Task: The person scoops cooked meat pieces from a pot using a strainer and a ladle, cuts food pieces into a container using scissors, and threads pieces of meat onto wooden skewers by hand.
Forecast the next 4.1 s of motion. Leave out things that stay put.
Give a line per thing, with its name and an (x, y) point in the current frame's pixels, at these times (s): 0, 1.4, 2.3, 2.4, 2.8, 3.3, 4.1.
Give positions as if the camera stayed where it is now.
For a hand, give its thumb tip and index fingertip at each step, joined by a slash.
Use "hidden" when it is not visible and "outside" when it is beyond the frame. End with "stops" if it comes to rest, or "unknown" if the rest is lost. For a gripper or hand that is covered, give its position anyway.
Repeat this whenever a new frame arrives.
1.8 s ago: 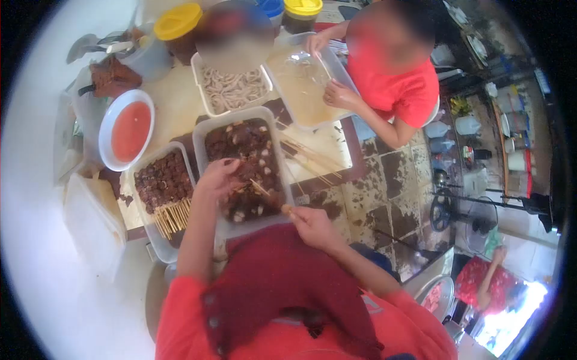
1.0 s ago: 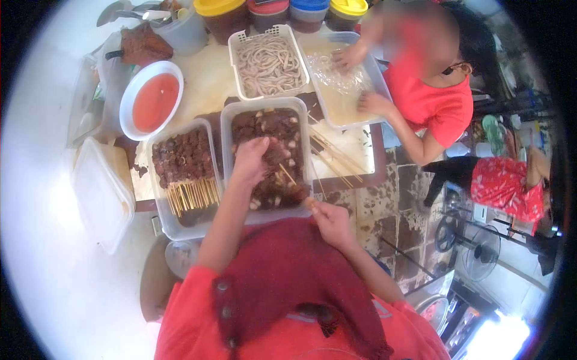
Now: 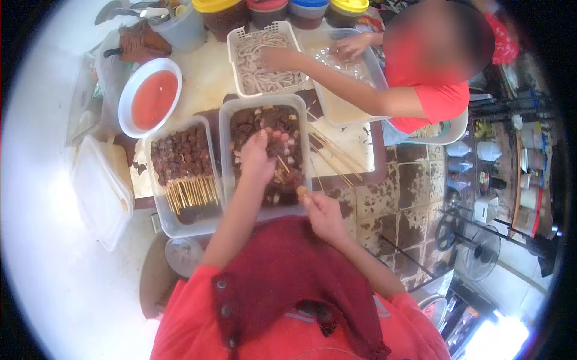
wooden skewer with meat: (293, 178) (300, 167) (320, 163) (320, 164) (322, 164) (321, 166) (307, 168)
dark marinated meat slice: (274, 146) (293, 150) (314, 147) (315, 147) (316, 148) (315, 151) (299, 156)
left hand: (263, 131)/(271, 131) (287, 143)/(295, 140) (287, 192)/(287, 186) (288, 193)/(287, 187) (266, 160)/(258, 152) (279, 164)/(274, 150) (255, 158)/(257, 157)
right hand: (306, 199)/(301, 197) (310, 191)/(303, 192) (330, 188)/(323, 189) (330, 190)/(324, 190) (330, 191)/(324, 192) (333, 193)/(328, 194) (321, 195)/(316, 195)

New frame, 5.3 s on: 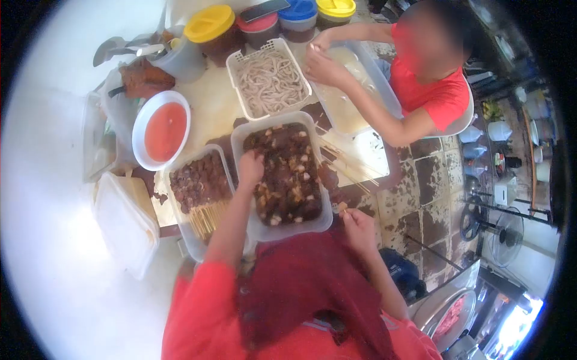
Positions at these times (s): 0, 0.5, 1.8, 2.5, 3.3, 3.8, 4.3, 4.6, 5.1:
left hand: (262, 156)/(257, 157) (267, 158)/(264, 152) (270, 179)/(277, 178) (283, 165)/(282, 153) (298, 154)/(293, 140) (318, 179)/(314, 170) (284, 185)/(285, 174) (280, 180)/(278, 174) (320, 180)/(315, 176)

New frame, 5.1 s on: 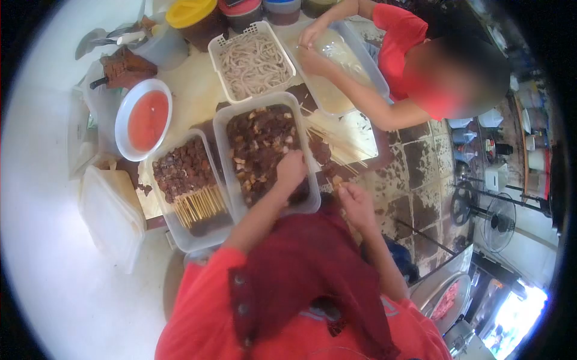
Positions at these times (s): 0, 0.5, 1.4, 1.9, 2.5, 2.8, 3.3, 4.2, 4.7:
wooden skewer with meat: (325, 162) (326, 163) (329, 163) (312, 169) (306, 171) (297, 176) stops
dark marinated meat slice: (320, 151) (320, 152) (324, 153) (306, 160) (300, 162) (292, 168) (290, 169) (291, 173) (287, 170)
dark marinated meat slice: hidden hidden hidden (271, 142) (265, 139) (263, 138) (258, 140) (259, 145) (264, 149)
left hand: (306, 162)/(301, 158) (273, 155)/(273, 156) (295, 146)/(293, 140) (272, 147)/(275, 136) (267, 135)/(273, 132) (266, 135)/(270, 130) (262, 136)/(266, 132) (263, 142)/(266, 138) (265, 142)/(271, 139)
right hand: (342, 188)/(338, 189) (341, 189)/(338, 190) (344, 192)/(340, 191) (332, 194)/(327, 194) (328, 198)/(323, 198) (322, 203)/(318, 202) (321, 205)/(318, 204) (318, 202)/(319, 205) (314, 203)/(313, 200)

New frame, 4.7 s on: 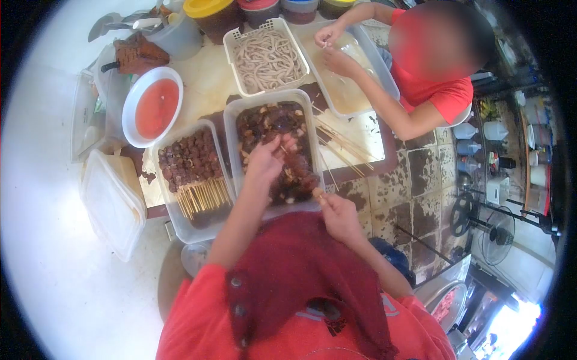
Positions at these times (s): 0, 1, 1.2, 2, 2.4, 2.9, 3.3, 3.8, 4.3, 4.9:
wooden skewer with meat: (303, 173) (300, 172) (297, 170) (290, 175) (293, 167) (291, 172) (292, 171) (299, 157) (295, 159) (312, 134)
dark marinated meat slice: (274, 143) (277, 146) (278, 146) (272, 148) (273, 143) (274, 145) (275, 149) (280, 125) (274, 126) (307, 106)
left hand: (276, 136)/(282, 134) (271, 134)/(277, 135) (272, 133)/(280, 134) (268, 135)/(274, 136) (262, 136)/(271, 131) (265, 132)/(273, 135) (266, 137)/(275, 140) (291, 139)/(301, 139) (287, 137)/(294, 136) (274, 153)/(276, 149)
right hand: (322, 199)/(320, 197) (320, 199)/(318, 198) (320, 198)/(317, 197) (314, 204)/(313, 203) (316, 195)/(313, 193) (314, 201)/(313, 201) (314, 200)/(312, 200) (319, 189)/(310, 190) (312, 193)/(306, 193) (319, 185)/(319, 178)

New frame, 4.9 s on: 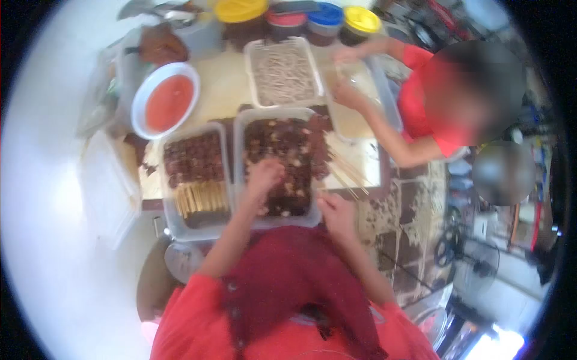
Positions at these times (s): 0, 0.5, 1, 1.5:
wooden skewer with meat: (319, 153) (184, 167) hidden hidden
left hand: (279, 165)/(281, 162) (278, 191)/(278, 189) (274, 198)/(275, 193) (370, 191)/(370, 183)
right hand: (319, 201)/(319, 195) (193, 196)/(196, 201) (176, 202)/(179, 201) (473, 258)/(468, 256)

